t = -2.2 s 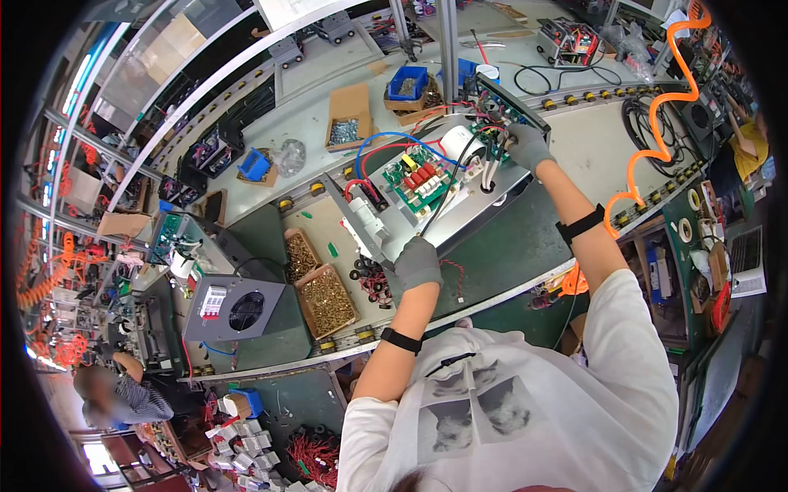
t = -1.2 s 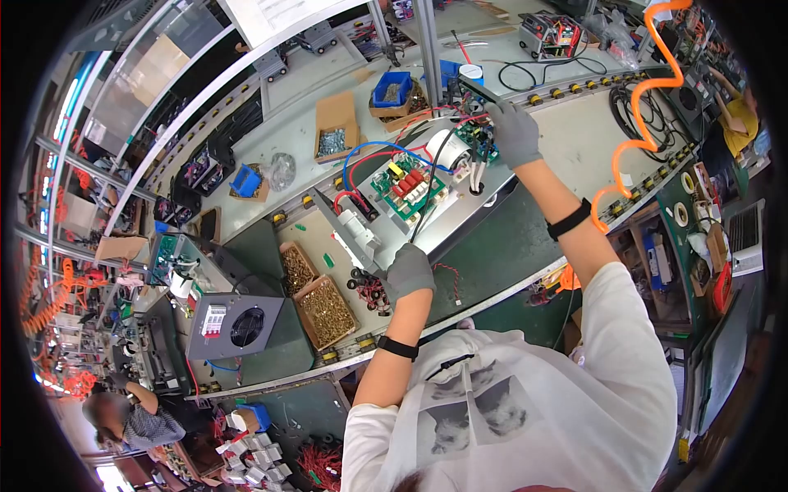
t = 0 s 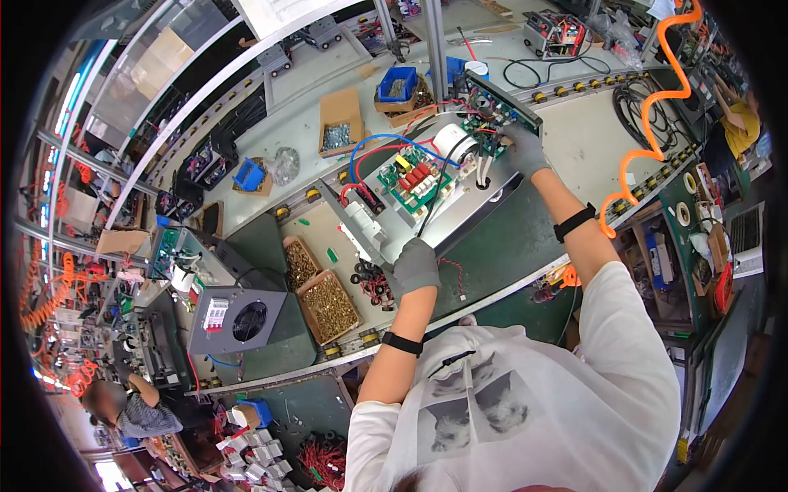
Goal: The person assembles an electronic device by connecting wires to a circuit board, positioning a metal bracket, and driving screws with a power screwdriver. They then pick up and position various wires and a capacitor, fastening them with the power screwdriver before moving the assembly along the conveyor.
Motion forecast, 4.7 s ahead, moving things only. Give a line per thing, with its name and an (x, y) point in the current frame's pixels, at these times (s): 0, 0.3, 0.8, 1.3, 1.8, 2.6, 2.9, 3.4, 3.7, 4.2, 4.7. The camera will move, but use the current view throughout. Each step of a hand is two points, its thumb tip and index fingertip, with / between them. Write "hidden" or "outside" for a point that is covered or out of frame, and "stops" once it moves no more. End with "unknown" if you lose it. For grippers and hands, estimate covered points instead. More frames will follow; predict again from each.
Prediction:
right hand: (511, 143)/(500, 130) (511, 144)/(504, 133) (507, 145)/(498, 139) (510, 151)/(502, 139) (513, 146)/(504, 138) (506, 152)/(497, 142) (513, 148)/(503, 137) (510, 154)/(503, 138) (510, 153)/(501, 142) (507, 156)/(501, 139) (507, 162)/(510, 160)

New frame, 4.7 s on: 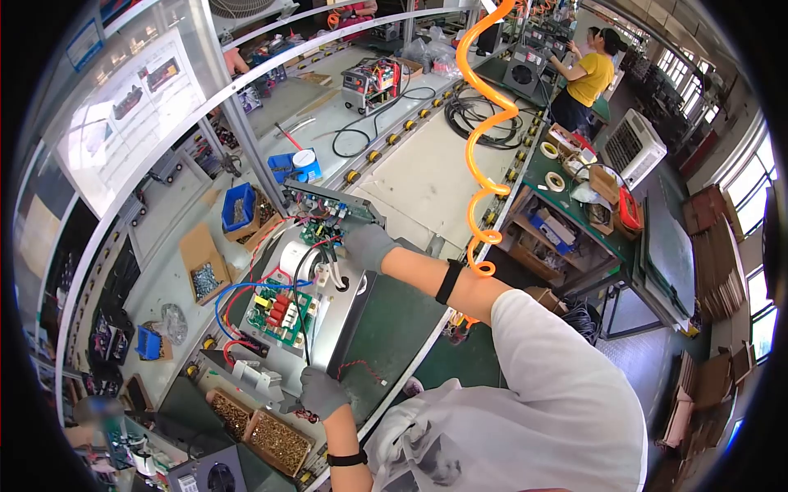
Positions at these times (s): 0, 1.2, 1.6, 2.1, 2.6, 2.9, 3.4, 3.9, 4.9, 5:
left hand: (317, 377)/(311, 376) (321, 374)/(313, 374) (313, 373)/(308, 376) (310, 373)/(308, 375) (310, 373)/(308, 375) (310, 374)/(306, 376) (310, 371)/(307, 374) (320, 367)/(303, 361) stops
right hand: (354, 253)/(357, 249) (347, 238)/(347, 229) (347, 231)/(346, 226) (347, 234)/(345, 229) (350, 235)/(347, 231) (349, 235)/(349, 231) (345, 240)/(345, 232) (325, 237)/(323, 231) (330, 234)/(313, 230) (324, 237)/(314, 226)

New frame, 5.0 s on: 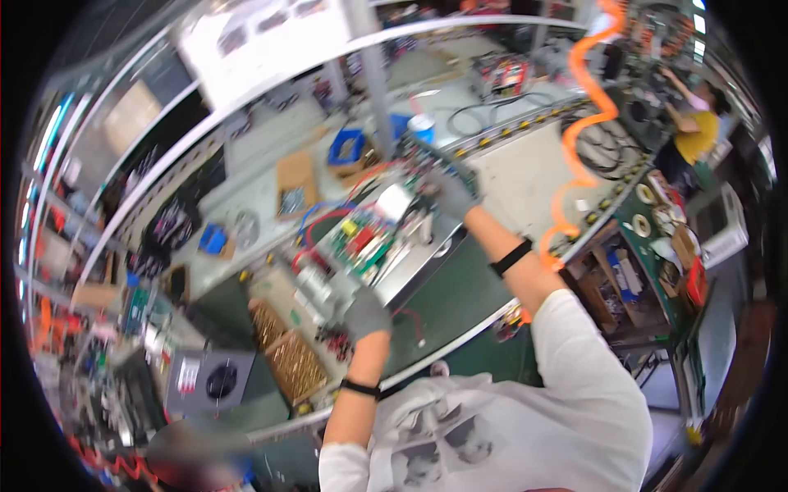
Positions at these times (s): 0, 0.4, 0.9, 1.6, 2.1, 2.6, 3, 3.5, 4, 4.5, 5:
long white-sleeved wire: (423, 227) (423, 227) (423, 228) (423, 230) (414, 232) (420, 227) (419, 234) (429, 229) (439, 230) (425, 230) (412, 230)
short white-sleeved wire: hidden hidden hidden hidden (419, 235) (425, 230) (427, 237) (432, 220) (422, 225) stops
left hand: (372, 299)/(366, 295) (370, 310)/(358, 302) (407, 312)/(400, 306) (425, 240)/(422, 227) (425, 242)/(420, 237) (429, 243)/(424, 236) (429, 243)/(424, 237) (432, 241)/(428, 236) (426, 258)/(418, 247) (379, 313)/(371, 291) (372, 317)/(366, 304)
right hand: (424, 194)/(418, 181) (425, 204)/(408, 194) (429, 206)/(425, 196) (437, 212)/(432, 204) (488, 210)/(480, 207) (433, 246)/(429, 237) (424, 243)/(419, 234) (444, 240)/(444, 221) (463, 222)/(458, 221) (393, 250)/(388, 238) (393, 294)/(383, 290)

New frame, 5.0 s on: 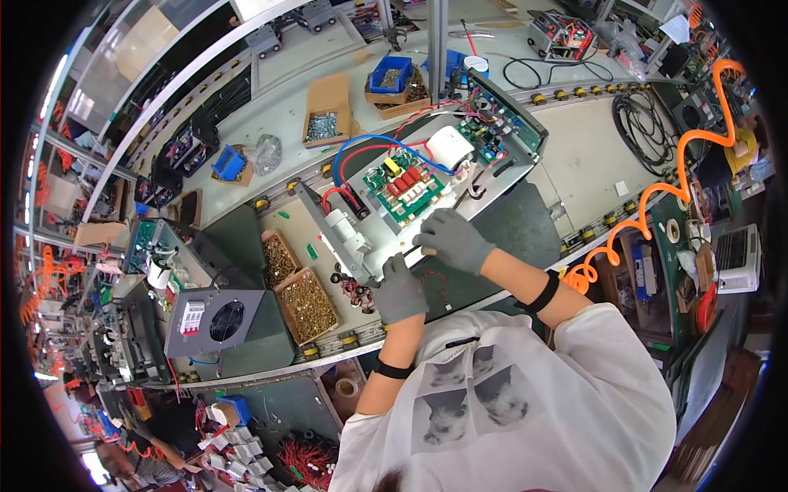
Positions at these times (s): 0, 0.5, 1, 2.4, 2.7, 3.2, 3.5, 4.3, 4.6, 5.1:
red and silver power screwdriver: hidden hidden hidden hidden hidden hidden hidden (541, 300) (601, 281) (574, 263)
black ring coil with red lead: (437, 278) (460, 263) (488, 246) (475, 191) (470, 191) (483, 184) (478, 192) stops
long white-sleeved wire: (469, 183) (469, 183) (469, 183) (463, 195) (460, 195) (451, 204) stops
short white-sleeved wire: (477, 176) hidden hidden (495, 179) (492, 180) (498, 170) (504, 172) stops
left hand: (405, 271)/(399, 255) (419, 249)/(410, 232) (476, 242)/(460, 218) (412, 274)/(405, 248) (411, 272)/(404, 252) (422, 207)/(427, 210) (415, 220)/(424, 221) (310, 316)/(295, 313) (308, 313)/(306, 314) (307, 307)/(311, 308)
right hand: (432, 248)/(422, 242) (445, 294)/(432, 268) (498, 257)/(495, 230) (474, 202)/(478, 184) (472, 199)/(472, 180) (480, 186)/(479, 180) (500, 255)/(505, 236) (530, 302)/(543, 298) (597, 277)/(604, 267) (583, 248)/(578, 237)

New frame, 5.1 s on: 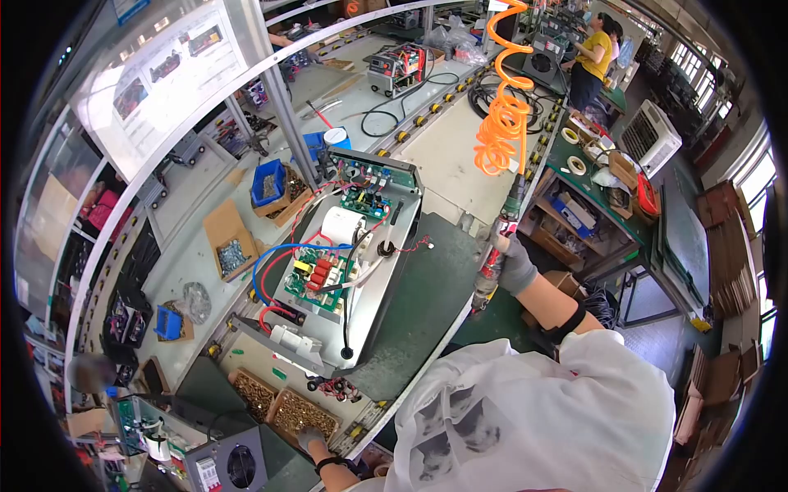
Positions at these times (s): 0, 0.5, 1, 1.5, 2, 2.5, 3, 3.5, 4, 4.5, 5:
red and silver power screwdriver: (495, 256) (487, 241) (448, 240) (440, 240) (452, 230) (427, 224) (331, 245) (307, 262) (296, 271) (302, 267) (306, 267)
long white-sleeved wire: (363, 276) (363, 276) (363, 276) (363, 276) (363, 276) (373, 286) (379, 296) (377, 296) (370, 295) stops
small brass screw: hidden hidden hidden (400, 319) (394, 305) (378, 301) hidden hidden hidden hidden hidden
left hand: (304, 423)/(308, 422) (290, 439)/(291, 437) (386, 354)/(397, 348) (385, 330)/(397, 316) (339, 300)/(334, 298) (338, 299)/(352, 296) (351, 295)/(364, 299) (352, 296)/(366, 298) (368, 316)/(362, 322) (340, 338)/(341, 339) (356, 338)/(347, 337)
right hand: (493, 239)/(486, 233) (502, 217)/(481, 215) (481, 186)/(438, 186) (477, 192)/(437, 196) (489, 177)/(454, 175) (452, 181)/(418, 181) (318, 238)/(312, 226) (291, 278)/(290, 266) (281, 292)/(279, 277) (284, 295)/(281, 275) (288, 297)/(284, 277)

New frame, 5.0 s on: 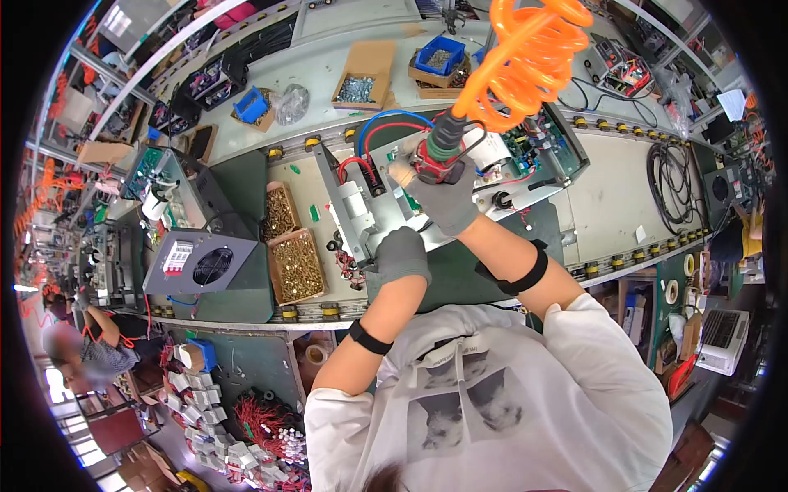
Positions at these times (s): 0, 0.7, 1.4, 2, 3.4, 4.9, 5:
red and silver power screwdriver: (437, 160) (580, 228) (598, 241) (637, 246) (526, 148) (492, 129) (489, 130)
short white-sleeved wire: (536, 187) (536, 187) (536, 187) (536, 179) (483, 190) stops
small brass screw: hidden (474, 237) (482, 239) (542, 223) hidden hidden hidden
left hand: (411, 249)/(404, 241) (463, 231)/(475, 230) (467, 224)/(483, 222) (536, 184)/(532, 160) (471, 191)/(482, 201) (474, 199)/(475, 207) (476, 202)/(473, 207)
right hand: (395, 171)/(408, 150) (611, 218)/(602, 190) (623, 244)/(613, 219) (684, 256)/(678, 227) (512, 134)/(514, 124) (464, 136)/(469, 122) (458, 136)/(465, 124)

